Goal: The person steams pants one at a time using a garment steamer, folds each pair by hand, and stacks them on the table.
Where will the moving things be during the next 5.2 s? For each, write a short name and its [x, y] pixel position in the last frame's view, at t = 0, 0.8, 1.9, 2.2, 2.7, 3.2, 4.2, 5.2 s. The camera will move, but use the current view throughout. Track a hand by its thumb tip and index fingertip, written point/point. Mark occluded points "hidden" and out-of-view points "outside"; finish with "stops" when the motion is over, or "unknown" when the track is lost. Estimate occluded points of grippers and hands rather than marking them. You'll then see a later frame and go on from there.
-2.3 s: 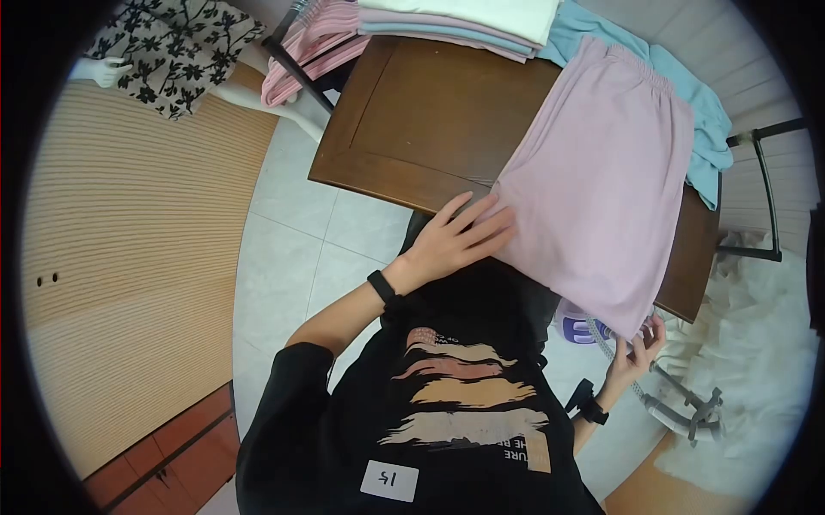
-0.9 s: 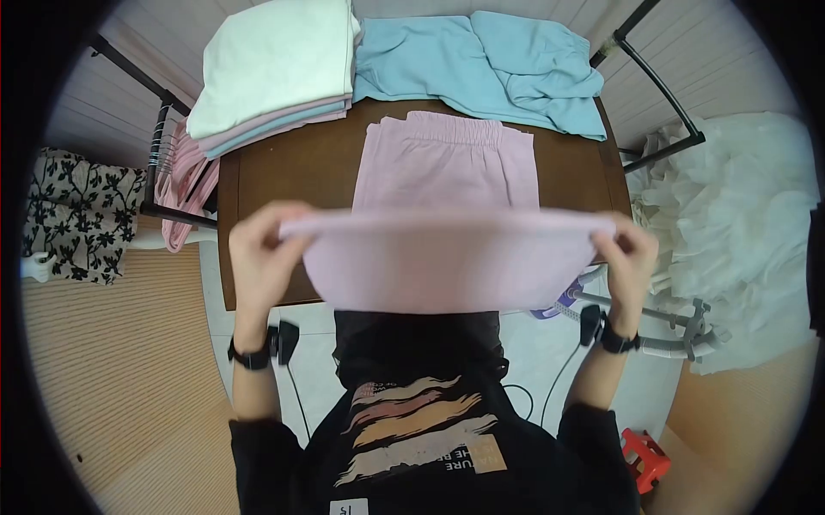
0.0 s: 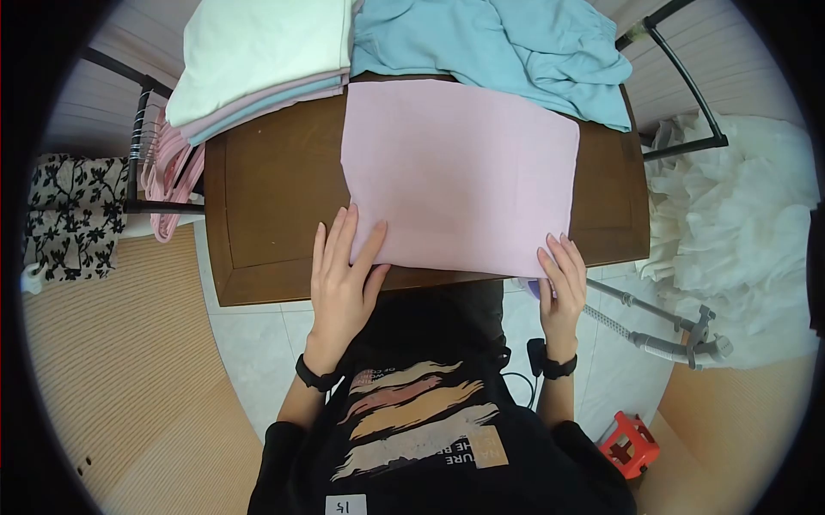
pink pants: [459, 178] [453, 200] [455, 222] [445, 262] hidden [255, 26] [267, 32] [267, 32]
left hand: [376, 262]/[383, 224] [358, 304]/[357, 289] [369, 313]/[385, 319] [316, 340]/[333, 340] unknown
right hand: [541, 270]/[539, 248] [546, 301]/[546, 286] [541, 294]/[532, 297] [576, 321]/[559, 260] unknown

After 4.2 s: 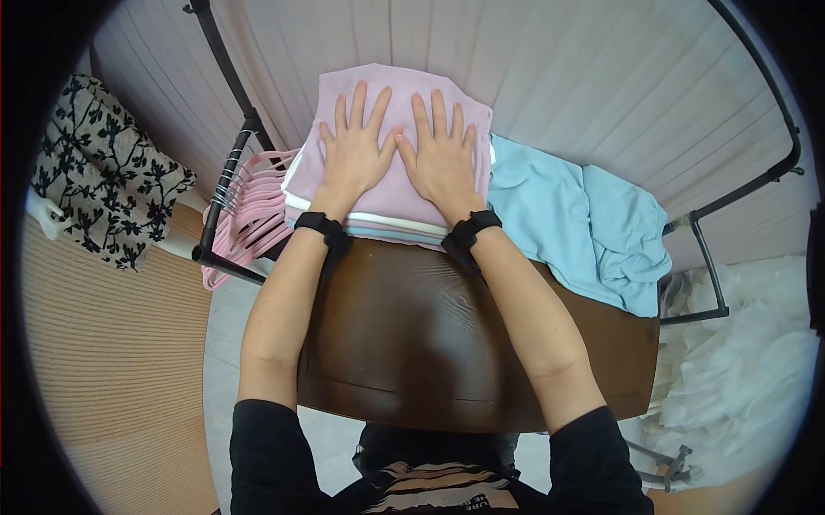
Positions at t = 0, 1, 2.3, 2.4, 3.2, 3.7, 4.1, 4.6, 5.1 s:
light blue pants: [577, 221] [577, 221] [577, 221] [577, 221] [564, 216] [603, 239] [576, 330] [583, 331] [565, 345]
right hand: [398, 139]/[418, 98] [404, 176]/[423, 128] [422, 254]/[438, 208] [448, 299]/[456, 262] [650, 242]/[651, 250] [698, 254]/[711, 238] [476, 468]/[465, 462] [483, 415]/[483, 402] [529, 452]/[525, 443]

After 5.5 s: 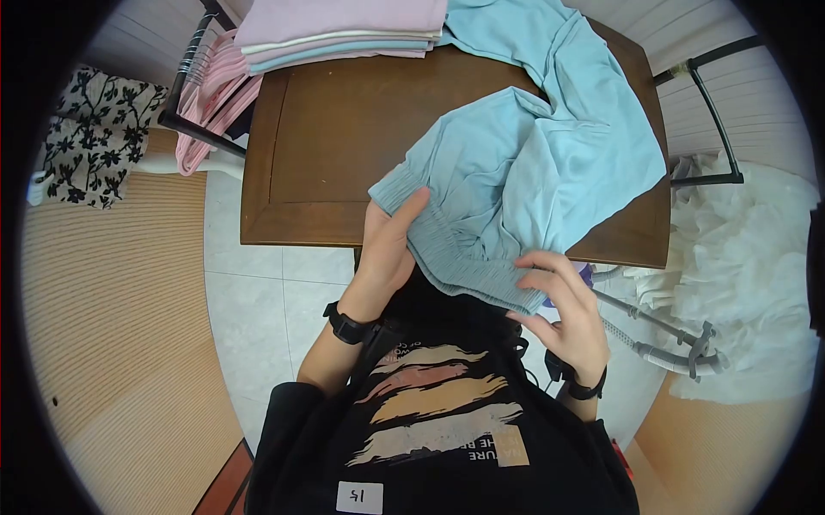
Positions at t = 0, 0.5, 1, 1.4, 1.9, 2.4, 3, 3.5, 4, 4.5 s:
light blue pants: [561, 161] [558, 155] [559, 156] [557, 148] [563, 137] [481, 168] [459, 169] [458, 201] [515, 183] [503, 160]
left hand: [416, 185]/[422, 165] [418, 183]/[421, 163] [417, 179]/[417, 157] [364, 183]/[399, 162] [411, 216]/[403, 167] [306, 246]/[286, 206] [288, 221]/[270, 203] [252, 249]/[230, 215] [316, 156]/[291, 116] [350, 166]/[352, 123]
right hand: [519, 311]/[524, 283] [497, 309]/[513, 276] [501, 325]/[507, 286] [455, 259]/[442, 230] [409, 201]/[406, 181] [593, 69]/[567, 45] [575, 76]/[566, 44] [740, 220]/[756, 198] [708, 150]/[712, 121] [615, 205]/[635, 168]

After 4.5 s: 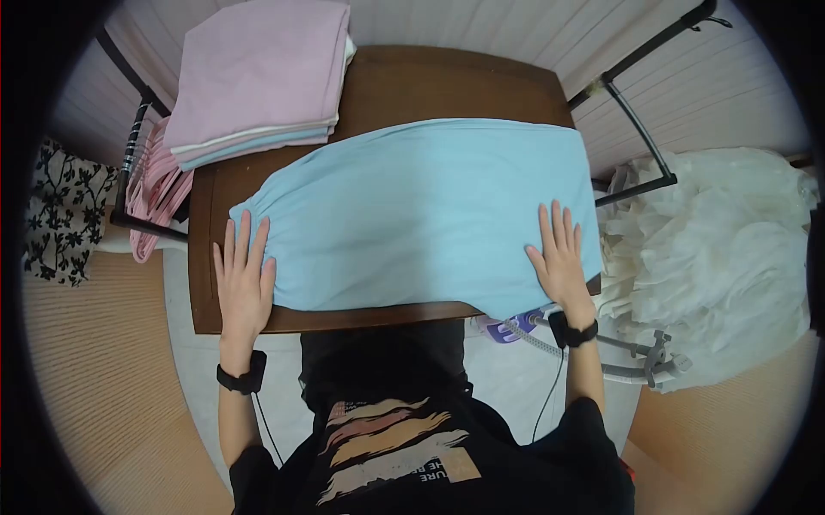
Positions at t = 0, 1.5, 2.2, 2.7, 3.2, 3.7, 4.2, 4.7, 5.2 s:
light blue pants: [425, 216] [390, 229] stops
white garment steamer head: [660, 373] [643, 373] [403, 181] [253, 214] [633, 210] [349, 158] [281, 234] [637, 225] [195, 293]
left hand: [267, 261]/[263, 222] [219, 269]/[211, 240] [206, 276]/[153, 271] [221, 269]/[164, 254] [216, 268]/[168, 249] [217, 276]/[158, 264] [224, 277]/[166, 254] [221, 279]/[170, 252] [229, 301]/[161, 265]
right hand: [527, 248]/[544, 207] [613, 368]/[617, 370] [484, 319]/[502, 261] [329, 232]/[327, 199] [648, 249]/[658, 237] [434, 234]/[418, 180] [376, 260]/[351, 224] [656, 285]/[667, 253] [289, 293]/[263, 262]

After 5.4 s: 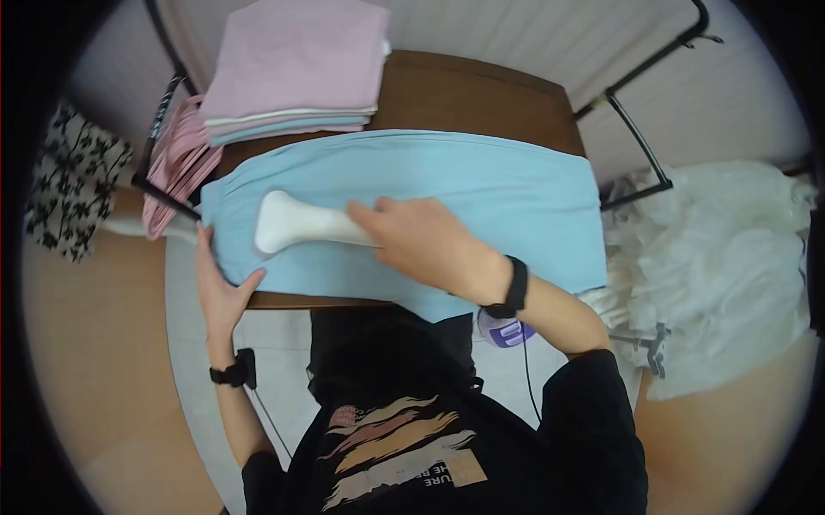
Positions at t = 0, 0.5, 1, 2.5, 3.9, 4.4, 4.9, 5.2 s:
light blue pants: [412, 193] [412, 193] [412, 193] [412, 193] [412, 193] [412, 193] [405, 219] [405, 217]
white garment steamer head: [307, 224] [638, 233] [299, 196] [249, 277] [648, 367] [657, 360] stops
right hand: [388, 245]/[368, 211] [656, 276]/[661, 251] [426, 246]/[410, 193] [355, 293]/[326, 245] [612, 363]/[616, 366] [554, 296]/[583, 284] [530, 230]/[541, 201] unknown

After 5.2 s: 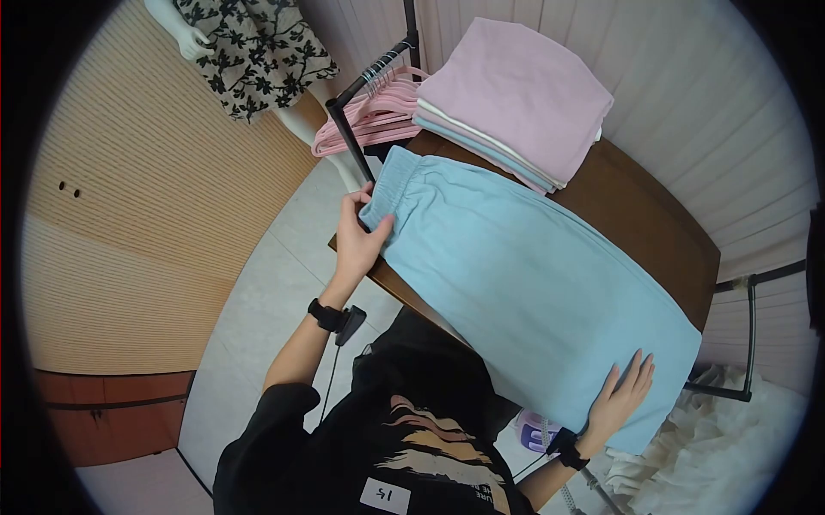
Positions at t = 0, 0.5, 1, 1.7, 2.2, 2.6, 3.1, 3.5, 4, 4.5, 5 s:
light blue pants: [535, 291] [535, 268] [458, 251] [543, 305] [545, 306] [544, 310] [567, 287] [557, 287] stops
left hand: [391, 214]/[370, 195] [356, 188]/[375, 184] [237, 186]/[246, 171] [502, 402]/[549, 378] [480, 399]/[493, 383] [519, 285]/[532, 276] [478, 360]/[499, 342] [482, 322]/[485, 317] [488, 307]/[484, 307] [479, 311]/[477, 308] [470, 324]/[477, 321]

